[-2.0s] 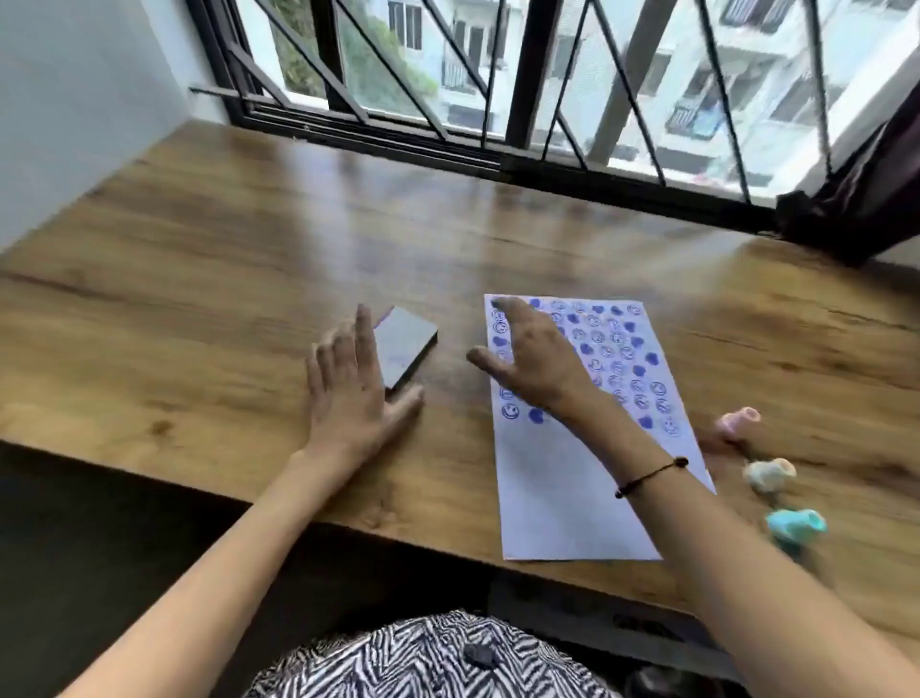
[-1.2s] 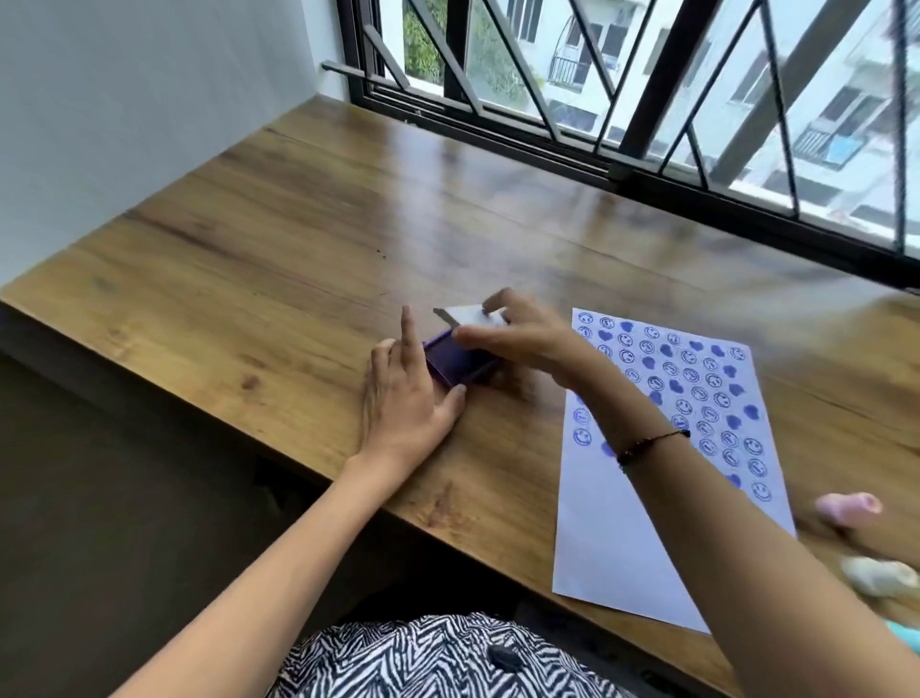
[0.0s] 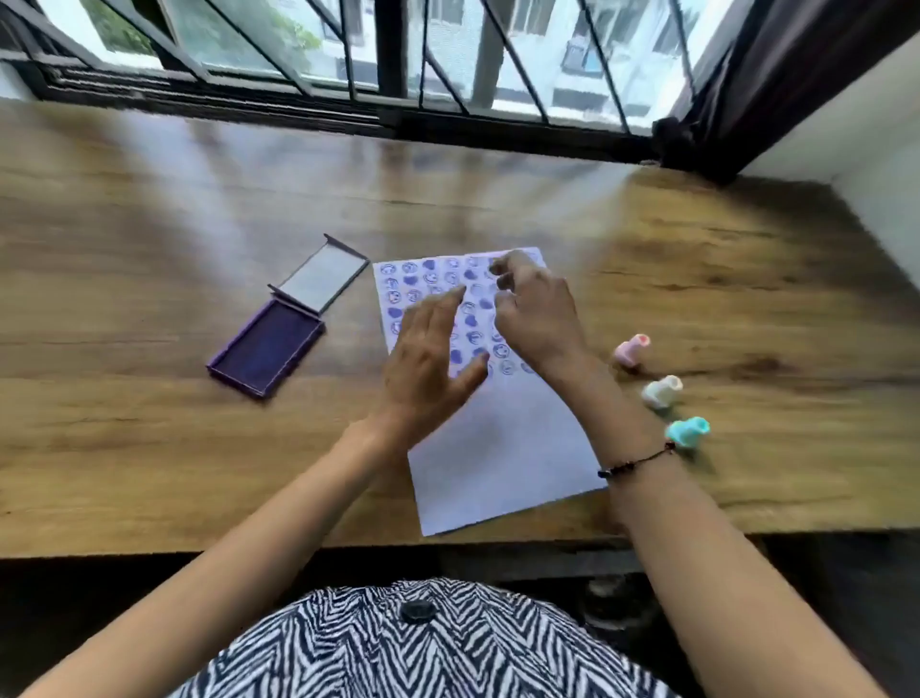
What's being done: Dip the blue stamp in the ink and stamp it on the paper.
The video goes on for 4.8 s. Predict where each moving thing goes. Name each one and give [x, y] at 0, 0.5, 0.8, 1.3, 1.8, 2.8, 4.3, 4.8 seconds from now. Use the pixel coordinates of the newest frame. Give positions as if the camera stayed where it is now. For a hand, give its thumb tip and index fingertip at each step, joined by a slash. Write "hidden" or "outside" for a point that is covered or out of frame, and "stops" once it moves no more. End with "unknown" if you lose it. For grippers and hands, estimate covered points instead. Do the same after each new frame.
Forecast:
blue stamp: [690, 430] [698, 427] [666, 401] [434, 344] [254, 330] [272, 320] [395, 405] [441, 380]
blue stamp cap: [676, 436] [656, 416] [643, 403] [425, 345] [190, 358] [215, 352] [401, 362] [396, 359]
left hand: [479, 353]/[459, 293] [640, 439]/[654, 384] [622, 403]/[631, 371] [424, 348]/[428, 329] [195, 355]/[194, 346] [216, 353]/[211, 342] [393, 331]/[399, 340] [394, 330]/[401, 343]
right hand: [513, 295]/[496, 267] [697, 421]/[691, 402] [655, 389]/[654, 383] [440, 333]/[437, 343] [261, 325]/[244, 322] [280, 327]/[264, 316] [408, 397]/[392, 372] [440, 379]/[437, 371]

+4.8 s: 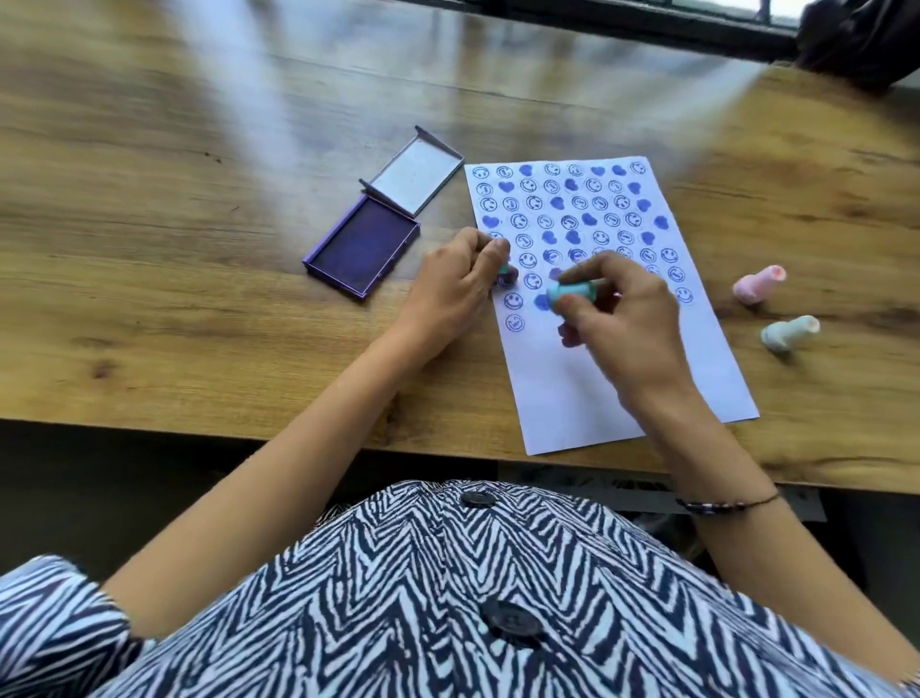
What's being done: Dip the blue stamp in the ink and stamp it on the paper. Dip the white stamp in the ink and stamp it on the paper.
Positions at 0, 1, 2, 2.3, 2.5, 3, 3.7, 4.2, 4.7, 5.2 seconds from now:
blue stamp: [571, 292] [556, 299] [825, 386] [815, 385] stops
white stamp: [792, 332] [792, 332] [792, 332] [792, 332] [794, 327] [644, 251] [354, 235] [351, 251] [372, 213] [583, 312]
blue stamp cap: [503, 269] [508, 295] [800, 384] [792, 389] stops
white stamp cap: [772, 338] [772, 338] [772, 338] [772, 338] [731, 315] [619, 251] [291, 240] [284, 243] [308, 252] [511, 269]
left hand: [505, 236]/[506, 253] [503, 293]/[511, 279] [784, 346]/[767, 360] [761, 334]/[759, 352] [749, 323]/[758, 334] [620, 253]/[636, 245] [285, 237]/[297, 239] [287, 242]/[297, 240] [304, 238]/[304, 236] [517, 271]/[506, 248]
right hand: [555, 294]/[555, 284] [545, 296]/[543, 281] [827, 382]/[821, 368] [815, 337]/[847, 336] [784, 325]/[806, 314] [634, 246]/[648, 239] [358, 218]/[342, 219] [359, 233]/[342, 241] [377, 211]/[356, 214] [577, 311]/[572, 306]

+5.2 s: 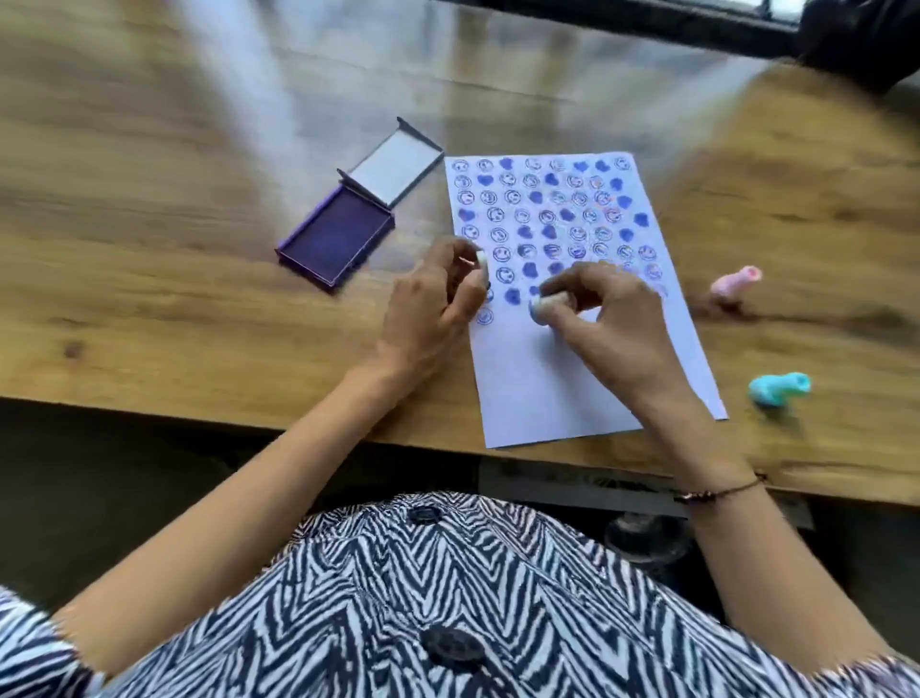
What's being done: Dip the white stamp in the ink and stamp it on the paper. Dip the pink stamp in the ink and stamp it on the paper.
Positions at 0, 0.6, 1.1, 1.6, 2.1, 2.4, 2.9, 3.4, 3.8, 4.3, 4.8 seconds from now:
white stamp: [549, 307] [512, 316] [501, 313] [501, 312] [569, 277] [538, 287] [599, 317] [739, 311] [742, 319] [747, 329] [747, 329]
pink stamp: [737, 284] [737, 284] [737, 284] [737, 284] [737, 284] [737, 284] [737, 284] [729, 284] [723, 285] [613, 245] [490, 201]
white stamp cap: [482, 262] [468, 255] [467, 256] [469, 256] [464, 255] [492, 287] [572, 309] [719, 312] [723, 323] [728, 336] [728, 336]
pink stamp cap: [722, 289] [722, 289] [722, 289] [722, 289] [722, 289] [722, 289] [722, 289] hidden hidden hidden [480, 205]
left hand: [481, 264]/[475, 240] [465, 256]/[457, 245] [462, 254]/[458, 244] [464, 253]/[458, 245] [464, 255]/[459, 247] [490, 291]/[497, 272] [571, 312]/[583, 300] [671, 302]/[686, 299] [624, 288]/[640, 277] [540, 257]/[559, 241] [485, 212]/[487, 188]
right hand: [544, 305]/[538, 301] [510, 299]/[514, 294] [513, 300]/[509, 297] [511, 305]/[506, 296] [557, 277]/[565, 265] [532, 281]/[540, 273] [577, 306]/[588, 300] [743, 307]/[726, 293] [734, 278]/[746, 271] [742, 275]/[731, 269] [477, 199]/[492, 192]

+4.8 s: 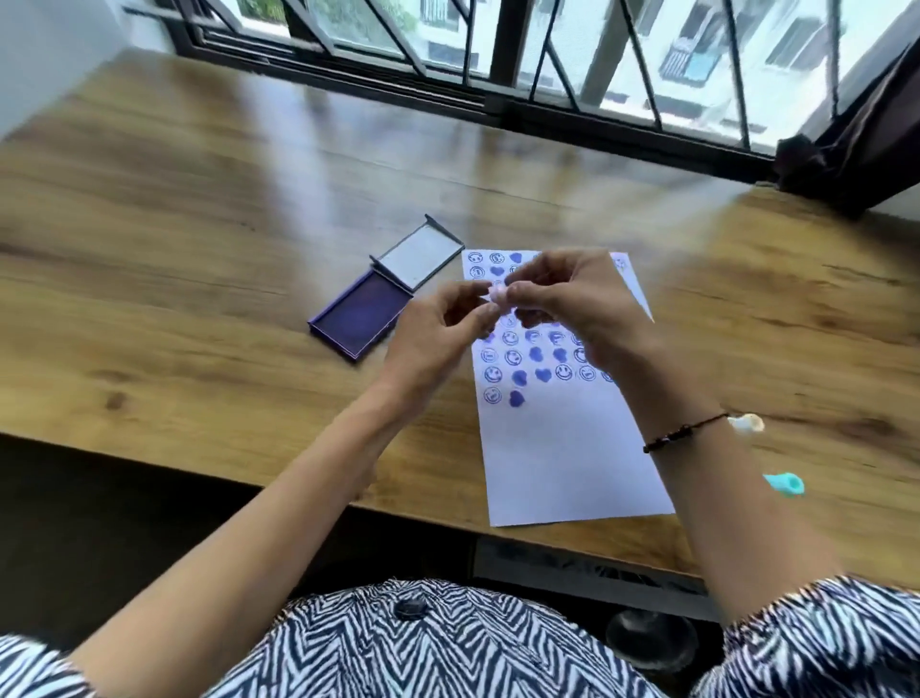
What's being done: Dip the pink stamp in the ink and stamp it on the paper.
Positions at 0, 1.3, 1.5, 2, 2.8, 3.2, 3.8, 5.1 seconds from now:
pink stamp: [505, 295] hidden hidden [559, 347] [541, 393] [540, 392] [608, 370] [735, 377]
pink stamp cap: [494, 295] [319, 320] [322, 321] [489, 337] [520, 340] [524, 341] [517, 340] [720, 378]
left hand: [500, 306]/[503, 286] [318, 319]/[322, 318] [324, 321]/[331, 319] [490, 339]/[495, 337] [522, 341]/[521, 335] [525, 342]/[524, 337] [521, 341]/[522, 332] [672, 359]/[688, 352]
right hand: [494, 296]/[507, 290] [361, 314]/[347, 315] [368, 301]/[348, 307] [552, 350]/[551, 334] [546, 377]/[549, 371] [547, 376]/[541, 370] [595, 359]/[601, 360] [741, 365]/[732, 361]

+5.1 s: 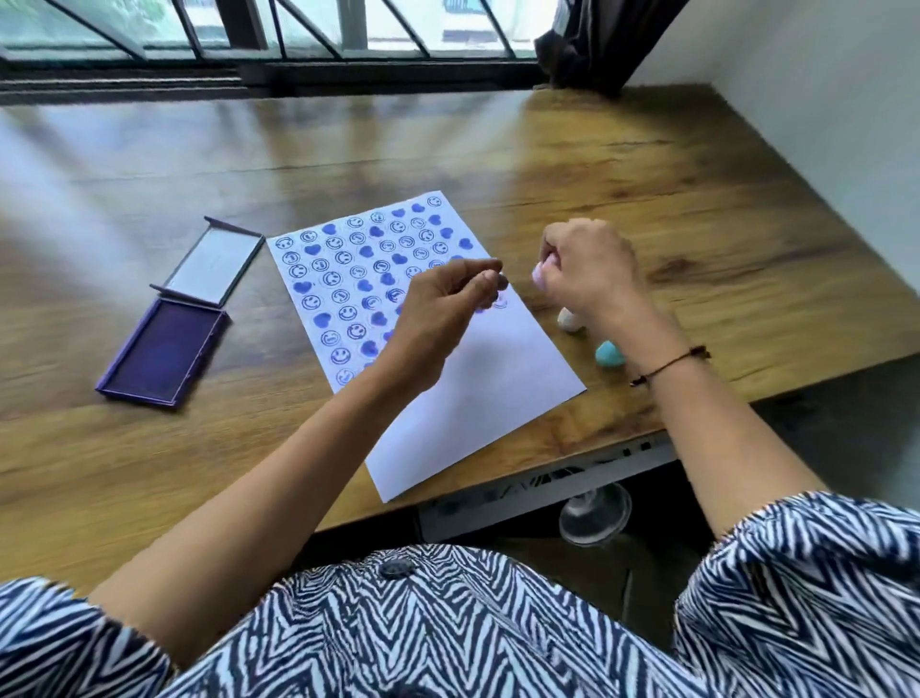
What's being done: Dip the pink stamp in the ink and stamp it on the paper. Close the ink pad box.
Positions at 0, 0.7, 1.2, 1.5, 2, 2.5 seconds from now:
grey ink pad lid: [210, 263] [210, 263] [211, 254] [223, 248] [178, 189] [169, 264]
left hand: [490, 275]/[502, 262] [375, 267]/[380, 247] [235, 277]/[162, 266] [238, 266]/[182, 248] [215, 216]/[137, 178] [80, 250]/[68, 244]
right hand: [553, 257]/[546, 256] [421, 234]/[424, 222] [242, 226]/[263, 227] [228, 216]/[255, 225] [185, 119]/[190, 219] [145, 289]/[192, 247]

